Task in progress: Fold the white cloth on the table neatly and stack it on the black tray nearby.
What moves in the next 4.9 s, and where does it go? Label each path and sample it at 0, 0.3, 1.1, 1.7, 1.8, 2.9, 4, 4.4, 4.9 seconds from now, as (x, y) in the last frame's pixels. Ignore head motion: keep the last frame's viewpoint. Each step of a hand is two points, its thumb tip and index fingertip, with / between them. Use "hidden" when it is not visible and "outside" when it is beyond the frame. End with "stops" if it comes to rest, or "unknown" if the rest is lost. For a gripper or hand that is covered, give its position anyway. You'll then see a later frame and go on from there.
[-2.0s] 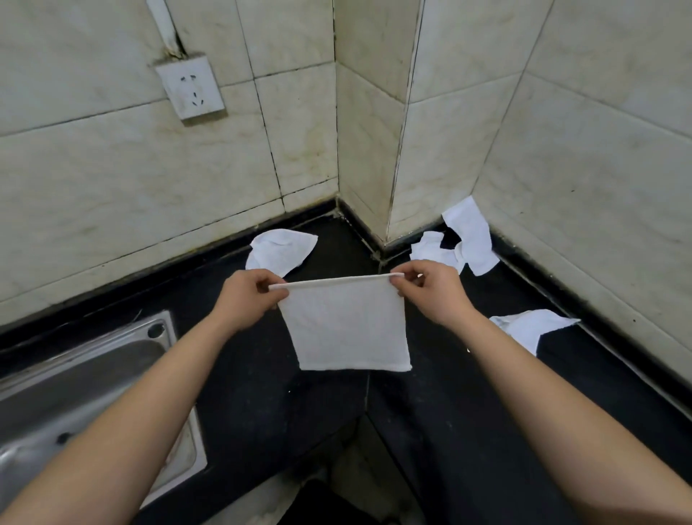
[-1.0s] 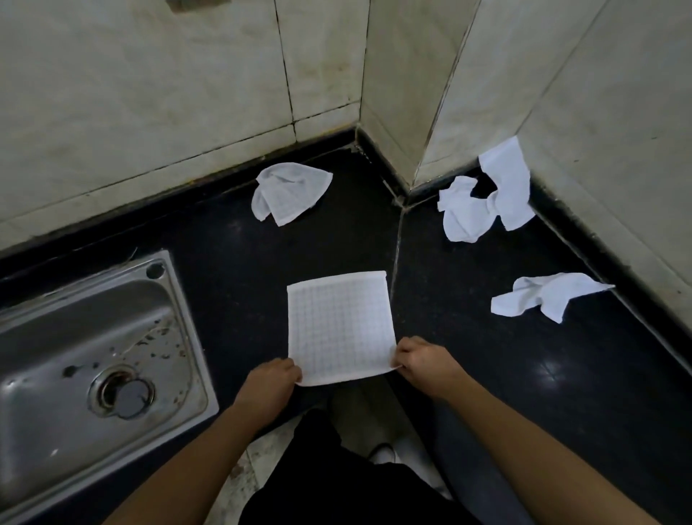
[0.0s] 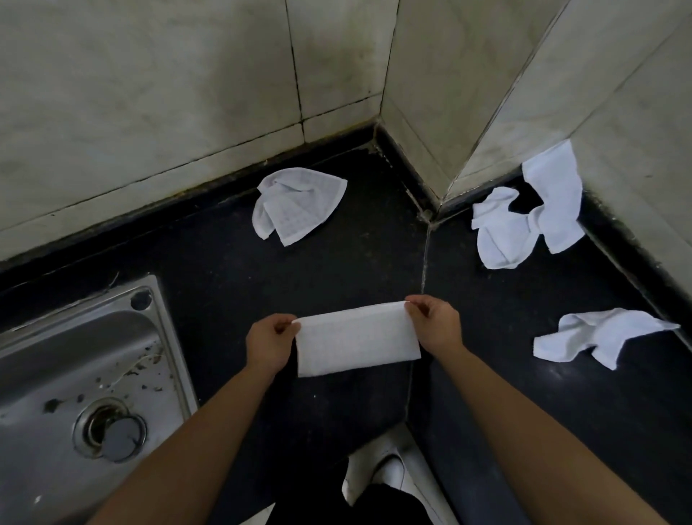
white square cloth: (357, 339) (356, 336) (350, 340) (355, 337) (353, 337) (371, 346) (379, 373) (379, 372) (382, 352)
left hand: (295, 324)/(295, 320) (296, 319)/(293, 314) (320, 354)/(301, 323) (325, 341)/(313, 311) (322, 346)/(309, 315) (371, 323)/(378, 271) (342, 434)/(346, 431) (352, 432)/(354, 420) (356, 339)/(357, 333)
right hand: (411, 304)/(407, 298) (408, 301)/(408, 293) (352, 330)/(361, 300) (349, 332)/(359, 301) (343, 336)/(350, 304) (416, 342)/(421, 341) (405, 441)/(402, 431) (397, 437)/(401, 426) (410, 346)/(411, 343)

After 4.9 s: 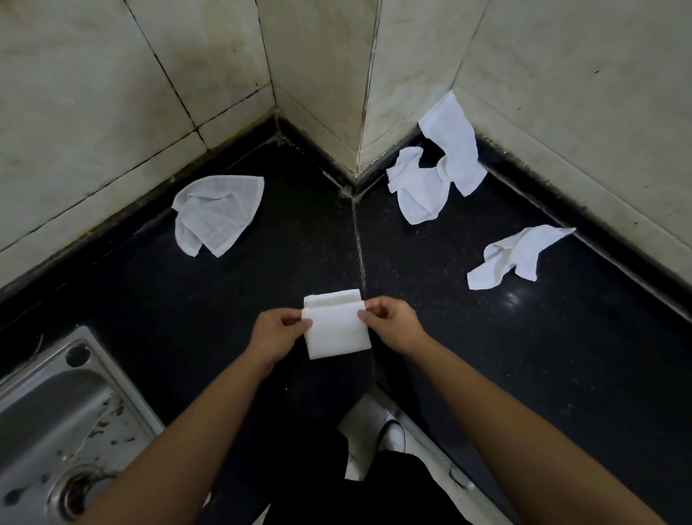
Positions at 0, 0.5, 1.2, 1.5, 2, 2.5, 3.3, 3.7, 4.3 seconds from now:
white square cloth: (336, 327) (335, 319) (334, 315) (335, 316) (336, 317) (334, 326) (442, 392) outside hidden
left hand: (309, 323)/(309, 317) (307, 305)/(301, 301) (306, 305)/(293, 290) (325, 332)/(312, 300) (320, 316)/(305, 285) (313, 335)/(293, 301) (436, 383)/(438, 380) outside unknown
right hand: (360, 314)/(361, 311) (363, 292)/(362, 293) (358, 289)/(360, 275) (345, 319)/(347, 286) (368, 316)/(380, 307) (360, 324)/(364, 313) (483, 413)/(483, 404) outside unknown

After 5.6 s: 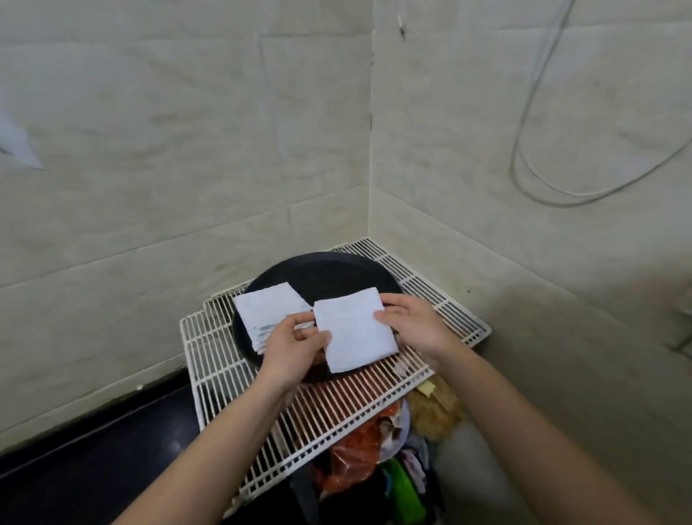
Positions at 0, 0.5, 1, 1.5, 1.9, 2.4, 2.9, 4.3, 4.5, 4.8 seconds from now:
white square cloth: (355, 330) (351, 284) (350, 283) (358, 279) hidden hidden hidden hidden hidden hidden
left hand: (328, 334)/(320, 318) (342, 285)/(323, 279) (349, 294)/(330, 286) (156, 383)/(108, 373) unknown
right hand: (379, 314)/(374, 300) (373, 284)/(367, 269) (376, 283)/(365, 274) (238, 298)/(237, 268) outside unknown

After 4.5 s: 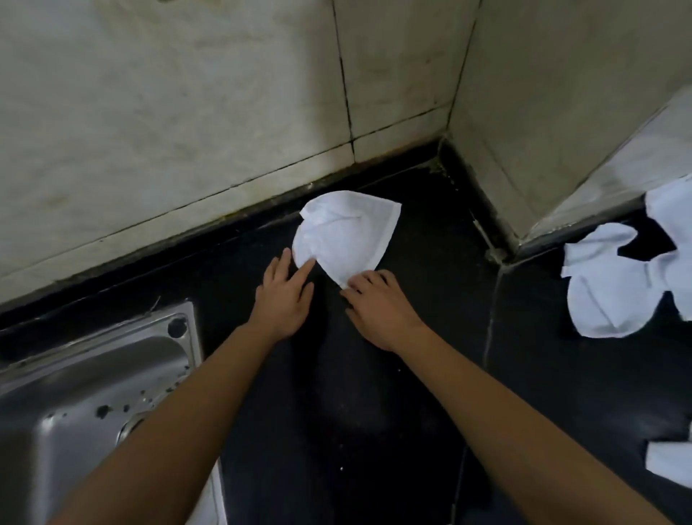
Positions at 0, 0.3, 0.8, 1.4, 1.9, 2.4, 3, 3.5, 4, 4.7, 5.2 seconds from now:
white square cloth: (346, 235) (370, 268) (377, 356) (362, 488) (357, 390) (343, 465) (340, 467) (342, 434) (346, 432) (339, 435) (338, 438)
left hand: (309, 285)/(311, 258) (325, 316)/(321, 285) (314, 422)/(311, 423) (300, 521)/(285, 479) (226, 428)/(217, 443) outside (263, 506)/(260, 483) (264, 416)/(260, 410) (270, 418)/(268, 407) (272, 418)/(269, 411) (278, 428)/(270, 396)
right hand: (349, 307)/(346, 294) (398, 341)/(392, 328) (432, 405)/(424, 396) (468, 517)/(454, 513) (498, 479)/(484, 440) outside (418, 522)/(416, 490) (403, 411)/(402, 398) (409, 403)/(410, 387) (379, 403)/(380, 380) (384, 421)/(378, 394)

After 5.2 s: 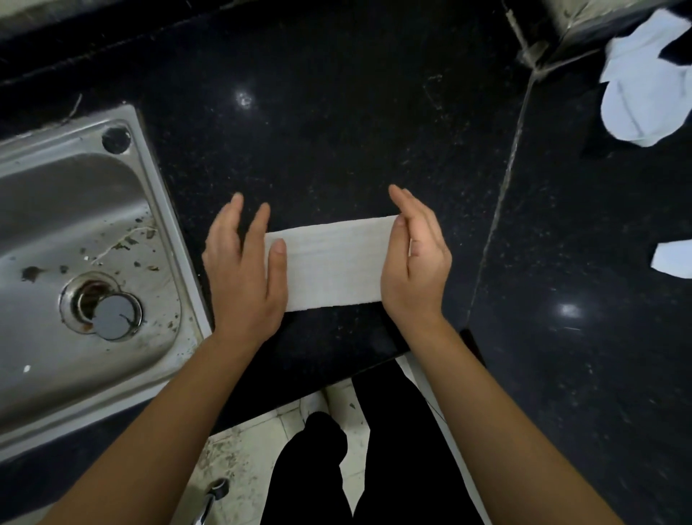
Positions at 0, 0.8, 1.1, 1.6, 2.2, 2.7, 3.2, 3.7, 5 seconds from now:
white square cloth: (339, 263) (359, 268) (374, 272) (461, 215) (443, 245) (446, 240) (441, 241) (439, 244) (432, 256)
left hand: (272, 240)/(258, 206) (329, 242)/(312, 194) (418, 227)/(462, 188) (484, 134)/(502, 116) (386, 259)/(395, 251) (390, 245)/(401, 234) (381, 243)/(392, 235) (436, 224)/(450, 187) (425, 229)/(442, 180)
right hand: (404, 221)/(398, 192) (420, 275)/(438, 277) (448, 266)/(462, 239) (529, 161)/(538, 115) (451, 291)/(448, 283) (458, 281)/(455, 272) (449, 285)/(445, 279) (460, 236)/(494, 208) (473, 248)/(479, 241)

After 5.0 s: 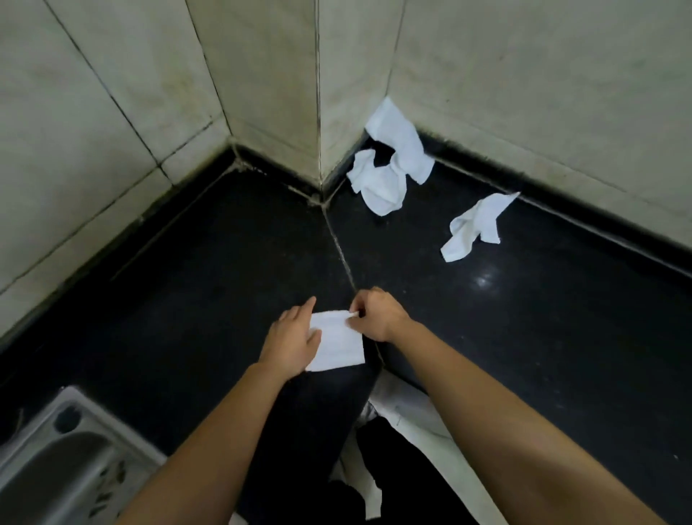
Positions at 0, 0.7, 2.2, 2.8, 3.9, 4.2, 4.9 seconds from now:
white square cloth: (333, 340) (536, 404) hidden hidden outside outside hidden
left hand: (319, 327)/(310, 294) (494, 354)/(491, 354) unknown
right hand: (350, 320)/(350, 314) (567, 370)/(540, 379) unknown

